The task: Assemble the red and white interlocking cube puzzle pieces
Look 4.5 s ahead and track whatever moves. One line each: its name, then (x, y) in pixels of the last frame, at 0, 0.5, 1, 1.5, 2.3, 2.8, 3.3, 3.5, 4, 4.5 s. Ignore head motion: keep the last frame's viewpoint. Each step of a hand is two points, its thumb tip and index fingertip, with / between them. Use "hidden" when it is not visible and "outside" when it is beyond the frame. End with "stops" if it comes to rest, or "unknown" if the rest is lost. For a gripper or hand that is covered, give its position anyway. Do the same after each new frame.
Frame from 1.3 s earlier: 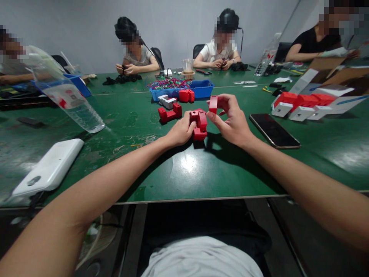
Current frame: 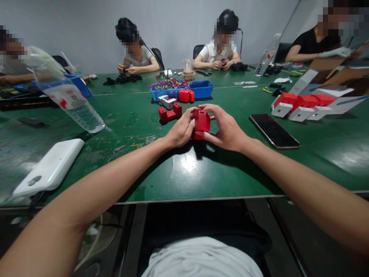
left hand: (197, 120)/(200, 110) (200, 118)/(200, 112) (198, 117)/(199, 114) (201, 118)/(198, 113) (204, 121)/(200, 113) (206, 125)/(202, 112) stops
right hand: (199, 135)/(199, 113) (202, 135)/(199, 113) (200, 134)/(198, 115) (201, 136)/(198, 116) (201, 136)/(198, 118) (200, 132)/(200, 105) (201, 134)/(197, 109) stops

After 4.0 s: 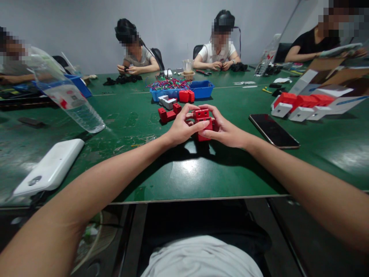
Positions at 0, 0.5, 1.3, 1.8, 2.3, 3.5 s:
left hand: (209, 124)/(200, 113) (208, 123)/(200, 111) (205, 118)/(201, 112) (208, 125)/(201, 112) (208, 125)/(203, 113) (210, 122)/(208, 122)

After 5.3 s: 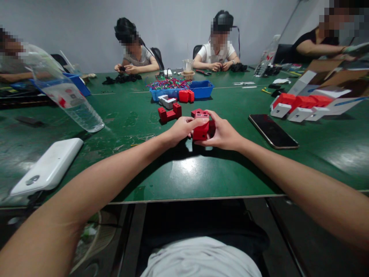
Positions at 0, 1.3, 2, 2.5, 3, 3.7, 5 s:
red notched puzzle block assembly: (201, 126) (201, 127) (200, 126) (200, 127) (202, 134) stops
right hand: (195, 145)/(199, 114) (201, 133)/(197, 111) (201, 134)/(197, 111) (201, 123)/(197, 110) (194, 139)/(190, 118) (192, 132)/(186, 119) (194, 129)/(190, 117)

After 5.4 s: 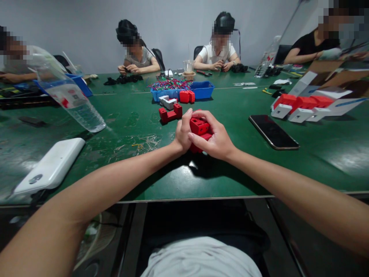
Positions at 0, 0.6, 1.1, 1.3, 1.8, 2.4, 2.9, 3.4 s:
red notched puzzle block assembly: (200, 132) (200, 132) (201, 133) (201, 133) (201, 132) (214, 121) (209, 116) (210, 117)
left hand: (188, 109)/(199, 122) (188, 108)/(200, 122) (191, 107)/(201, 124) (191, 107)/(201, 123) (194, 103)/(205, 123) (215, 137)/(211, 124) (209, 122)/(205, 124) (215, 135)/(210, 127)
right hand: (188, 137)/(190, 119) (189, 135)/(194, 120) (191, 134)/(197, 121) (192, 133)/(197, 121) (193, 127)/(199, 120) (213, 110)/(217, 105) (198, 135)/(204, 100) (206, 131)/(209, 103)

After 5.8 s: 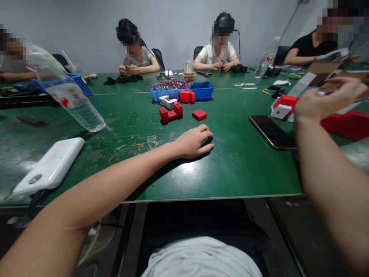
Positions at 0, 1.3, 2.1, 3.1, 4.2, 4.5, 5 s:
red U-shaped puzzle block: (171, 115) (173, 114) (205, 127) stops
left hand: (214, 147)/(213, 140) (176, 115)/(169, 111) (209, 140)/(206, 132) (203, 122)/(201, 130) stops
right hand: (313, 89)/(327, 76) (217, 129)/(216, 125) (211, 124)/(217, 130) (204, 122)/(207, 127) (205, 122)/(206, 127) stops

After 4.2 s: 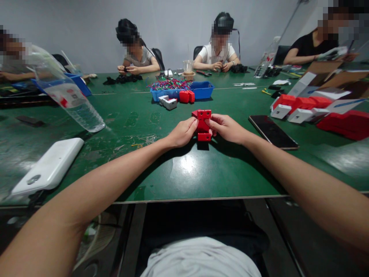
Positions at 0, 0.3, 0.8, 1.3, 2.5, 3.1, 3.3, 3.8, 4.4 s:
red U-shaped puzzle block: (204, 126) (205, 126) (205, 126) (204, 126) (205, 126) (205, 127) (205, 128) (199, 122) (198, 118)
left hand: (199, 120)/(202, 127) (200, 121)/(200, 129) (200, 121)/(199, 129) (199, 121)/(199, 128) (200, 132)/(203, 126) (202, 127)/(200, 115) (203, 124)/(202, 115) (194, 118)/(193, 109) (195, 121)/(192, 107)
right hand: (204, 122)/(205, 127) (204, 122)/(204, 126) (203, 122)/(204, 125) (202, 129)/(200, 125) (204, 124)/(204, 125) (204, 123)/(203, 126) (203, 124)/(202, 128) (201, 137)/(199, 121) (203, 131)/(200, 115)

